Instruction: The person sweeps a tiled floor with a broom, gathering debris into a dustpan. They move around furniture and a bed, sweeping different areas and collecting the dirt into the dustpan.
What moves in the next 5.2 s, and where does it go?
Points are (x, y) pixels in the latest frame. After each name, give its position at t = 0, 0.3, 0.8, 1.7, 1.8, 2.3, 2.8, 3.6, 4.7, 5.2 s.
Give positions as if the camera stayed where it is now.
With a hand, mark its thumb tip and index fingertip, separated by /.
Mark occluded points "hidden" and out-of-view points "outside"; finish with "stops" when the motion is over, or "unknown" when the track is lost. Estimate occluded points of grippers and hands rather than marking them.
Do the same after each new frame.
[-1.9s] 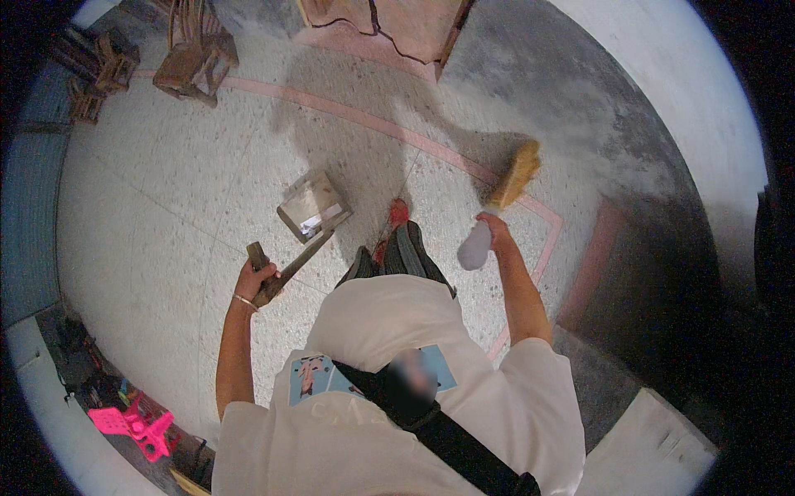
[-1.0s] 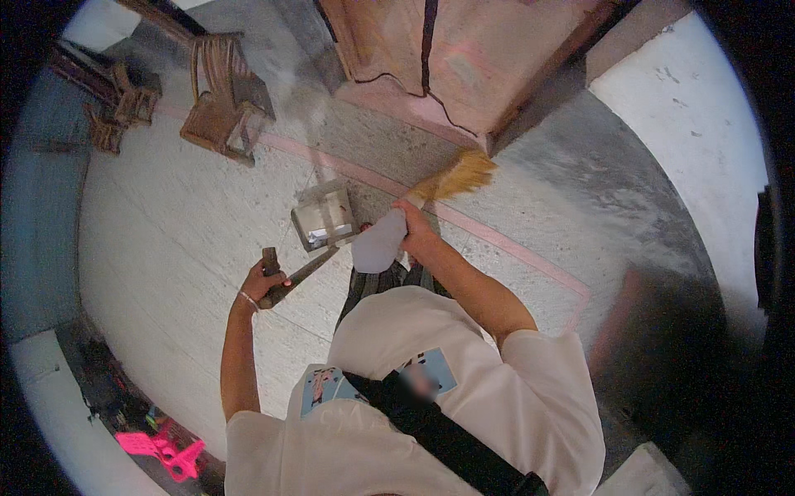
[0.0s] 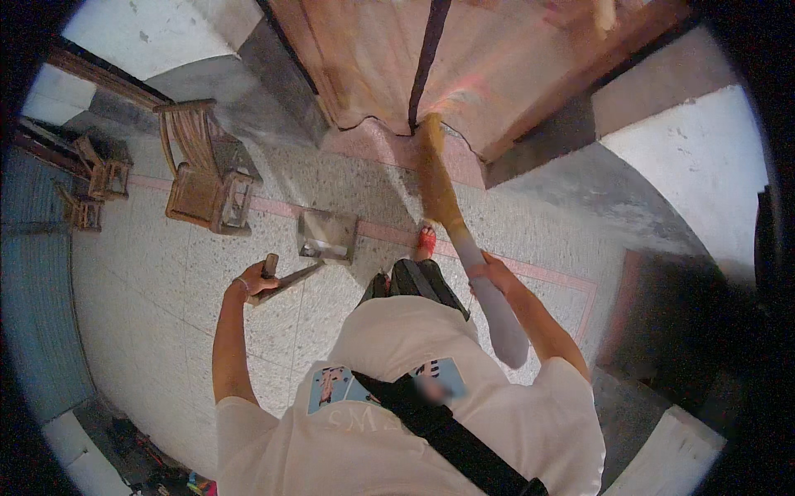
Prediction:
straw broom with grey handle: (457, 233) (479, 247) (498, 239) (500, 128) (499, 119) (506, 100) (558, 77) (539, 44) (562, 34) (576, 11)
long-handled metal dustpan: (325, 242) (330, 248) (335, 246) (335, 246) (335, 246) (335, 246) (335, 246) (335, 246) (335, 239) (365, 185)
pink mesh curtain panel: (354, 60) (354, 60) (354, 60) (354, 60) (354, 60) (369, 40) (376, 39) (379, 4) outside outside
pink mesh curtain panel: (528, 68) (528, 68) (577, 65) (593, 49) (596, 50) (591, 58) (617, 53) (639, 56) (633, 93) (637, 90)
left hand: (278, 286)/(274, 274) (276, 299)/(270, 289) (321, 254)/(305, 228) (303, 292)/(289, 274) (304, 300)/(290, 283) (323, 240)/(318, 218) (315, 260)/(307, 233) (464, 81)/(469, 57) (305, 308)/(294, 308) (322, 231)/(311, 237)
right hand: (468, 273)/(469, 256) (492, 307)/(502, 280) (519, 308)/(526, 280) (534, 164)/(516, 166) (529, 158)/(509, 158) (523, 121)/(515, 129) (590, 97)/(576, 95) (548, 57)/(539, 53) (581, 14)/(575, 12) (571, 6)/(566, 5)

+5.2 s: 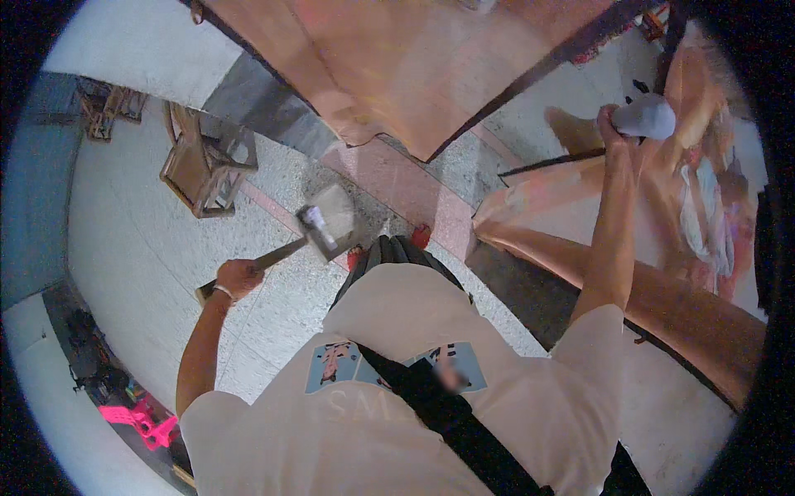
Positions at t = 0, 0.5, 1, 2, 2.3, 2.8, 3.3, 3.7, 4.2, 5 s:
straw broom with grey handle: (634, 120) (653, 118) (654, 123) (670, 166) (643, 172) (632, 178) (597, 159) (613, 152) (587, 150) (551, 134)
long-handled metal dustpan: (325, 226) (438, 189) (461, 173) (504, 114) (493, 63) (493, 29) (509, 35) (527, 23) (544, 27) (537, 40)
pink mesh curtain panel: (404, 64) (404, 64) (404, 64) outside outside outside (521, 5) outside outside outside
pink mesh curtain panel: (652, 236) (700, 235) (703, 239) (689, 232) (664, 237) (590, 237) (487, 338) stops
left hand: (261, 276)/(252, 276) (384, 210)/(366, 206) (434, 204)/(413, 197) (485, 93)/(470, 95) (476, 49)/(462, 51) (446, 12)/(436, 14) (462, 6)/(453, 10) outside outside outside
right hand: (631, 111)/(626, 108) (654, 119)/(649, 108) (659, 131)/(656, 123) (674, 165)/(671, 155) (673, 180)/(667, 170) (643, 189)/(634, 186) (590, 169)/(583, 171) (608, 160)/(601, 162) (561, 128)/(572, 152) (528, 115)/(529, 135)

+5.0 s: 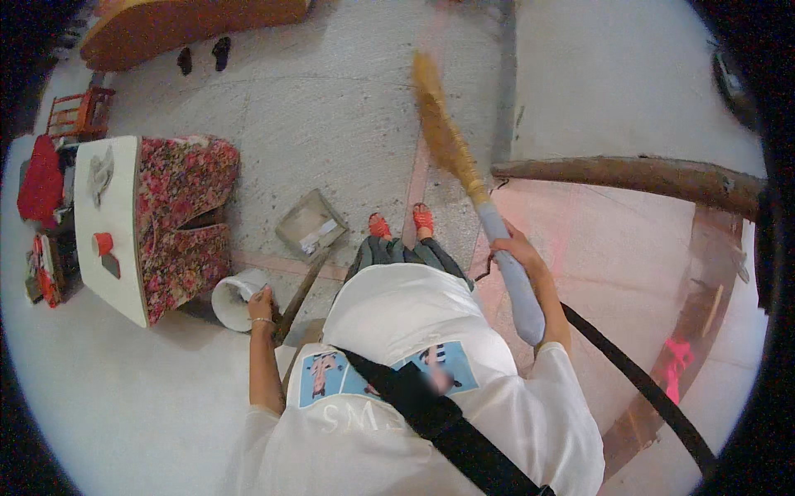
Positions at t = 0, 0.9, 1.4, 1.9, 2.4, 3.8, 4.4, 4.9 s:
straw broom with grey handle: (478, 195) (472, 179) (485, 127) (522, 83) (507, 70) outside outside outside
left hand: (269, 287)/(270, 293) (276, 281)/(274, 282) (272, 303)/(258, 299) (318, 234)/(297, 223) (354, 184)/(346, 175) (329, 74)/(327, 70) (398, 18)/(390, 18) (430, 2)/(418, 5)
right hand: (493, 245)/(495, 223) (489, 232)/(494, 207) (490, 163)/(494, 154) (527, 113)/(525, 106) (529, 102)/(526, 96) (455, 10)/(452, 7) outside outside

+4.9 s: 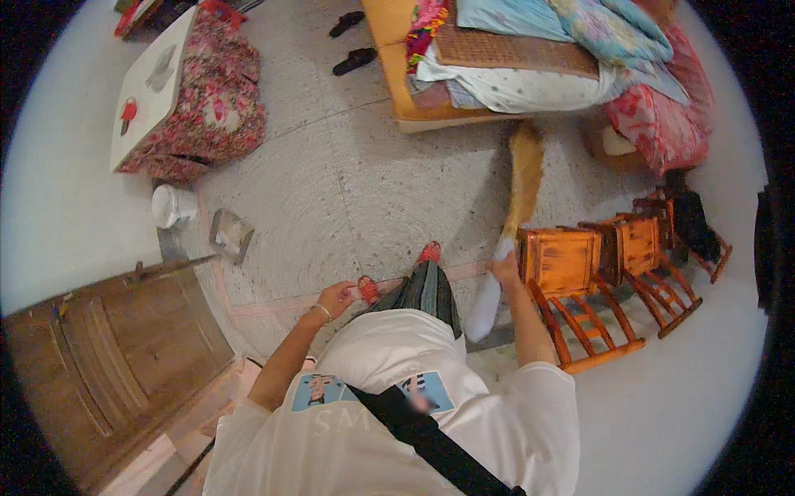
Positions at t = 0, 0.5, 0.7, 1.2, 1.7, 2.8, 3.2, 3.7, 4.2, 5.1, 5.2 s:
straw broom with grey handle: (511, 229) (450, 282) (420, 279) (382, 241) (345, 254) (347, 157) (345, 156) (338, 122) (279, 79) (315, 4) (316, 13)
left hand: (354, 300)/(354, 285) (340, 325)/(339, 313) (334, 327)/(334, 315) (320, 340)/(319, 330) (318, 335)/(316, 326) (320, 303)/(315, 292) (322, 283)/(318, 272) (288, 226)/(286, 216) (249, 193)/(250, 185) (238, 119)/(240, 115) (236, 121)/(239, 117)
right hand: (488, 263)/(509, 250) (469, 339)/(477, 307) (457, 336)/(460, 297) (396, 284)/(406, 255) (382, 296)/(387, 261) (369, 197)/(377, 172) (371, 186)/(375, 168) (354, 153)/(363, 137) (291, 103)/(299, 93) (307, 19)/(326, 17) (309, 32)/(329, 26)

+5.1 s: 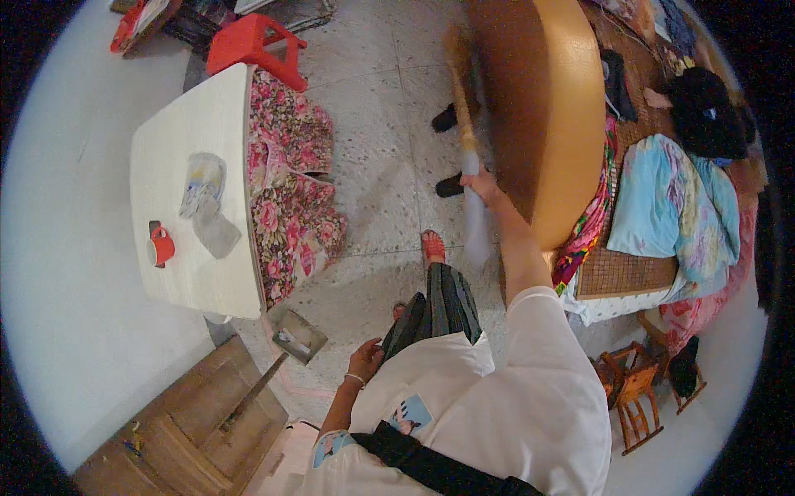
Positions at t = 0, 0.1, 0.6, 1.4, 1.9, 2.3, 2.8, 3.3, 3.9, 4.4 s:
straw broom with grey handle: (468, 139) (465, 152) (453, 243) (450, 372) (433, 374) (446, 410) (434, 405) (432, 368) (435, 306) (452, 246)
black slipper: (446, 119) (446, 119) (441, 186) (449, 274) (474, 282) (494, 333) stops
black slipper: (452, 186) (452, 186) (467, 203) (447, 296) (465, 302) (481, 352) stops
left hand: (382, 353)/(379, 340) (376, 350)/(374, 336) (328, 342)/(329, 330) (332, 353)/(338, 341) (347, 382)/(356, 374) (360, 389)/(369, 381) (357, 394)/(365, 387) (346, 381)/(353, 372) (321, 303)/(324, 290) (268, 244)/(245, 223)
right hand: (462, 180)/(477, 165) (458, 199)/(477, 181) (439, 298)/(456, 275) (425, 424)/(450, 407) (408, 413)/(432, 400) (411, 442)/(435, 434) (413, 440)/(437, 424) (418, 406)/(441, 383) (421, 353)/(442, 329) (443, 292)/(449, 274)

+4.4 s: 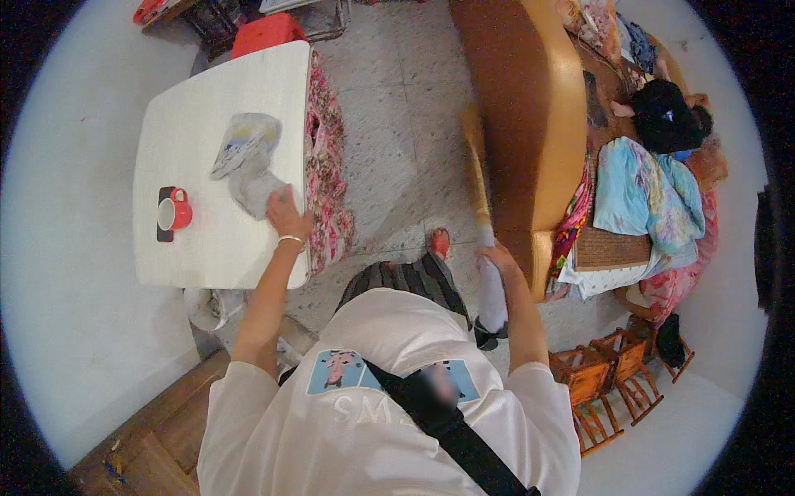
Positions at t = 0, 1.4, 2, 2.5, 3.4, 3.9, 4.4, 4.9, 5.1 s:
straw broom with grey handle: (483, 217) (480, 79) (464, 42) (454, 5) outside outside outside outside outside
left hand: (310, 212)/(289, 186) (274, 214)/(264, 192) (317, 211)/(271, 195) (343, 128)/(305, 115) (391, 42)/(381, 37) (372, 9)/(372, 8) outside outside outside
right hand: (479, 257)/(479, 244) (484, 103)/(482, 103) (466, 57)/(467, 60) (465, 17)/(465, 19) outside outside outside outside outside

